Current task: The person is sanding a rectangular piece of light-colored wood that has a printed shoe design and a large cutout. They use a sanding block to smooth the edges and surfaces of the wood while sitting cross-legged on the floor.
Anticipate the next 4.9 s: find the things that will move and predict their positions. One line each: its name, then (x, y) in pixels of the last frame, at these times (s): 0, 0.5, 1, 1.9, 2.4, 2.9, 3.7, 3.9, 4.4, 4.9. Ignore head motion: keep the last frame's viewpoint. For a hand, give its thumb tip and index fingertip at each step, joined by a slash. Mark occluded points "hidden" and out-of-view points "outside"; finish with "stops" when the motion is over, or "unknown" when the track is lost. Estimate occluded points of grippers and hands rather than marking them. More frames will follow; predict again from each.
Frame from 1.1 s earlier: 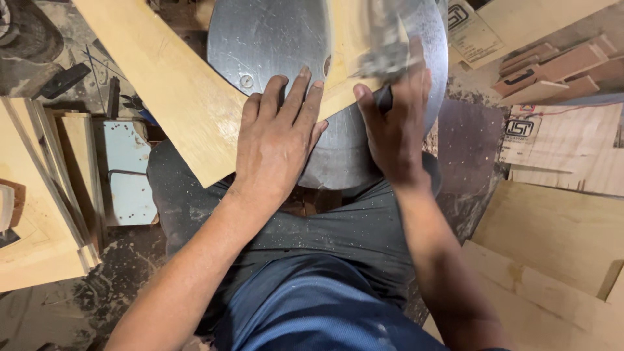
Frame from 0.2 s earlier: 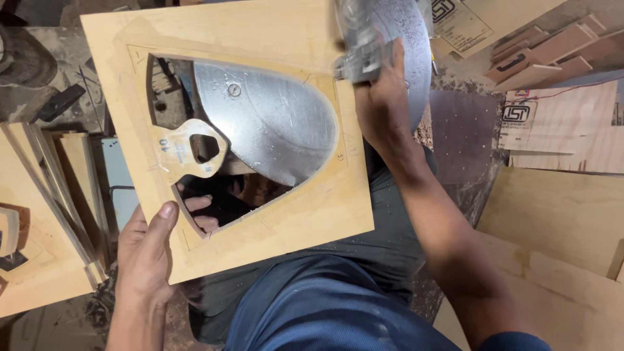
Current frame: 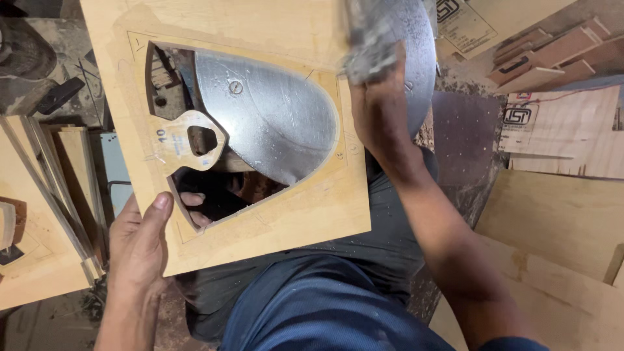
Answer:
light plywood board with large cutout: (236, 133) (233, 128) (238, 120) (240, 113) (236, 109) (235, 33) (312, 19) (325, 47) (242, 48) (306, 17)
left hand: (165, 196)/(178, 188) (163, 188)/(177, 180) (163, 184)/(177, 177) (162, 174)/(173, 168) (147, 165)/(157, 158) (283, 129)/(257, 100) (246, 36)/outside (249, 46)/outside (348, 161)/(304, 109) (317, 148)/(304, 59)
right hand: (352, 69)/(349, 51) (352, 58)/(365, 21) (349, 48)/(352, 39) (356, 60)/(357, 40) (347, 51)/(357, 2) (373, 62)/(373, 48) (362, 165)/(361, 146) (370, 168)/(372, 153) (348, 149)/(365, 123) (338, 108)/(380, 56)

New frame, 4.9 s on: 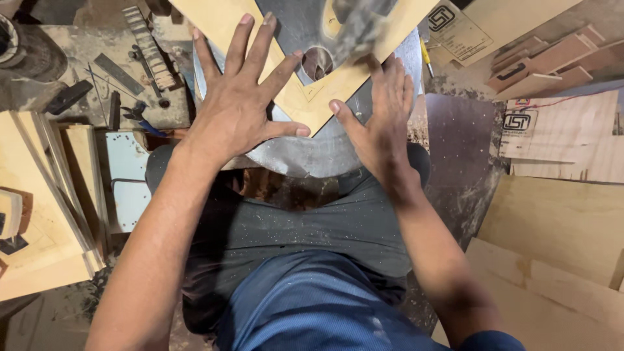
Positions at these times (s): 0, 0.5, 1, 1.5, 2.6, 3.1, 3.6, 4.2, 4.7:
light plywood board with large cutout: (302, 18) (301, 27) (300, 29) (275, 26) (224, 22) (221, 21) (219, 22) (218, 27) (215, 71)
left hand: (311, 139)/(300, 56) (306, 135)/(297, 52) (308, 129)/(294, 43) (322, 125)/(286, 47) (294, 125)/(284, 76) (293, 121)/(284, 70) (292, 118)/(281, 69) (297, 122)/(280, 71) unknown
right hand: (333, 105)/(373, 55) (334, 103)/(373, 54) (335, 98)/(371, 58) (328, 104)/(353, 57) (342, 94)/(342, 79) (342, 90)/(343, 68) (339, 84)/(342, 74) (337, 88)/(338, 80) (342, 86)/(333, 60)

